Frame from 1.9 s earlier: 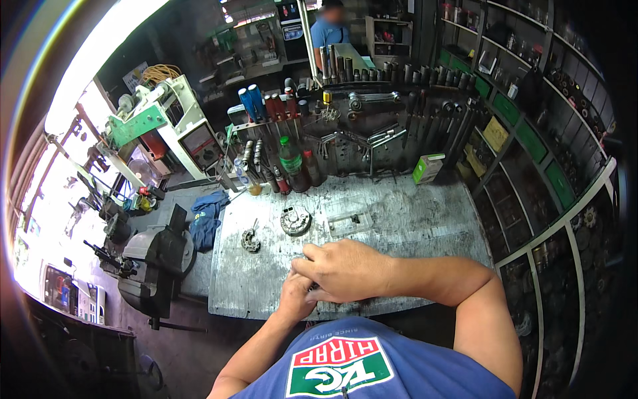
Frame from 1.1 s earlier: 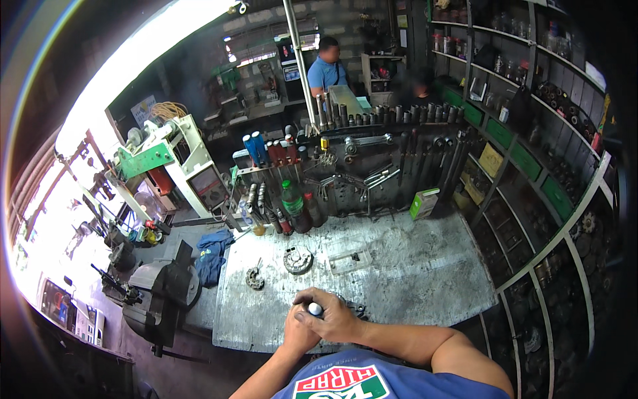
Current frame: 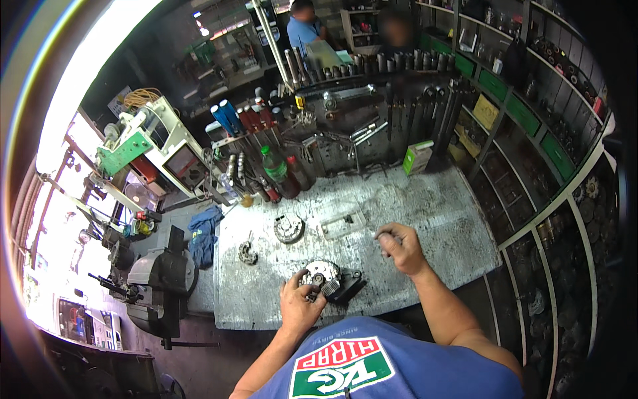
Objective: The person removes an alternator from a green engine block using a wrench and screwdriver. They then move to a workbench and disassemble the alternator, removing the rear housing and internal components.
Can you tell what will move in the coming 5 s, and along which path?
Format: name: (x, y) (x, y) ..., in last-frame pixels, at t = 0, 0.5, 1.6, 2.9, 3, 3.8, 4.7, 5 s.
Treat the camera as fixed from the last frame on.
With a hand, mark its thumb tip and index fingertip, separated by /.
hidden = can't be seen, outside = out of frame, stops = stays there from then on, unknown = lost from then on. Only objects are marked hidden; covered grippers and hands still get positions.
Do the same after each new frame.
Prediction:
blue-handled screwdriver: (384, 237) (415, 245) (331, 266) (336, 275) (332, 273) (329, 270) (330, 275) (327, 280)
alternator body: (323, 279) (320, 283) (336, 278) (349, 277) (347, 275) (345, 276) (324, 278) (326, 278)
left hand: (320, 295)/(317, 289) (327, 229)/(325, 223) (341, 295)/(339, 272) (345, 293)/(344, 273) (344, 293)/(344, 273) (340, 291)/(333, 260) (326, 300)/(305, 277) (323, 305)/(304, 283)
right hand: (381, 239)/(376, 240) (406, 241)/(403, 243) (335, 245)/(325, 253) (330, 268)/(338, 276) (331, 266)/(337, 275) (343, 276)/(334, 250) (345, 277)/(328, 257) (340, 284)/(324, 265)

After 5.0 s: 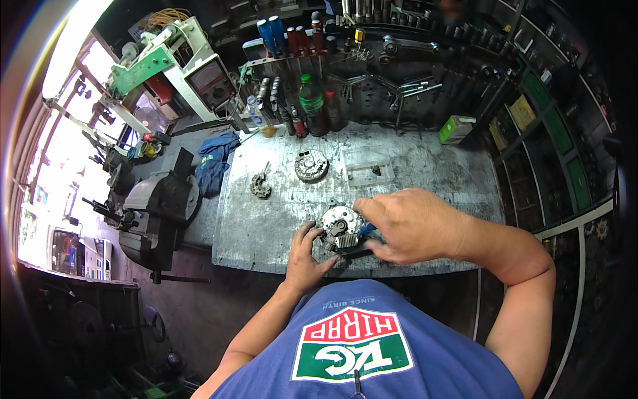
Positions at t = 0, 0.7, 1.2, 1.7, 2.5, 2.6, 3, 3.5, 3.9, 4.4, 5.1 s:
blue-handled screwdriver: (367, 229) (361, 231) (357, 233) (359, 220) (364, 228) (363, 220) (381, 230) (403, 243) (403, 243) (403, 243) (378, 245)
alternator body: (343, 227) (342, 227) (360, 251) (356, 250) (349, 237) (349, 237) (344, 229) stops
left hand: (336, 256)/(322, 229) (346, 250)/(343, 229) (361, 235)/(357, 222) (355, 233)/(349, 220) (354, 220)/(349, 219) (354, 215)/(348, 212) (340, 254)/(329, 232) (328, 253)/(320, 231) (326, 249)/(321, 230) (329, 250)/(319, 231) (337, 256)/(326, 236)
right hand: (373, 237)/(361, 211) (376, 237)/(368, 220) (355, 235)/(355, 212) (349, 232)/(334, 212) (352, 235)/(355, 224) (351, 226)/(355, 220) (373, 181)/(379, 176) (352, 255)/(352, 231) (347, 252)/(347, 233) (348, 254)/(347, 237) (352, 256)/(358, 237)

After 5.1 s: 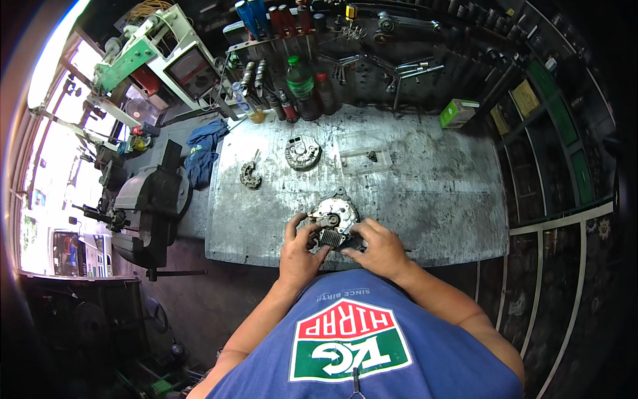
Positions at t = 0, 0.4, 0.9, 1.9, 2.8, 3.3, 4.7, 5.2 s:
blue-handled screwdriver: (373, 244) (358, 245) (374, 214) (429, 217) (414, 242) (389, 246) (416, 237) (405, 242)
finned voltage regulator with brush holder: (328, 233) (325, 232) (324, 232) (341, 158) (370, 206) (348, 214) (303, 150) (303, 150)
left hand: (331, 250)/(319, 230) (333, 246)/(320, 226) (332, 247)/(318, 228) (344, 143)/(345, 157) (368, 232)/(357, 181) (346, 224)/(342, 204) (273, 154)/(268, 151) (263, 182)/(248, 173)
right hand: (347, 250)/(353, 230) (352, 245)/(347, 234) (365, 212)/(358, 203) (415, 218)/(415, 210) (384, 197)/(375, 195) (363, 202)/(356, 202) (408, 243)/(413, 230) (399, 249)/(406, 236)

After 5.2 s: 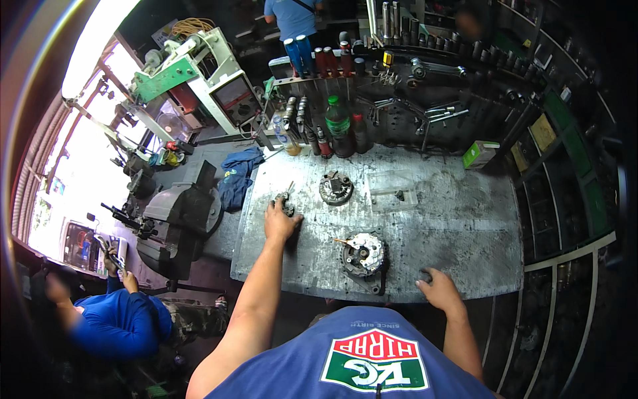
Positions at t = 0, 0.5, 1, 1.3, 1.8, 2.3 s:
blue-handled screwdriver: (426, 276) (420, 274) (439, 255) (442, 267) (414, 291) (410, 292)
left hand: (294, 212)/(280, 202) (323, 241)/(319, 225) (354, 280)/(335, 246) (357, 278)/(332, 245) (361, 272)/(343, 227) (375, 273)/(371, 235)
right hand: (419, 283)/(426, 271) (413, 280)/(419, 268) (441, 258)/(442, 246) (449, 277)/(448, 264) (421, 301)/(422, 289) (416, 301)/(418, 290)

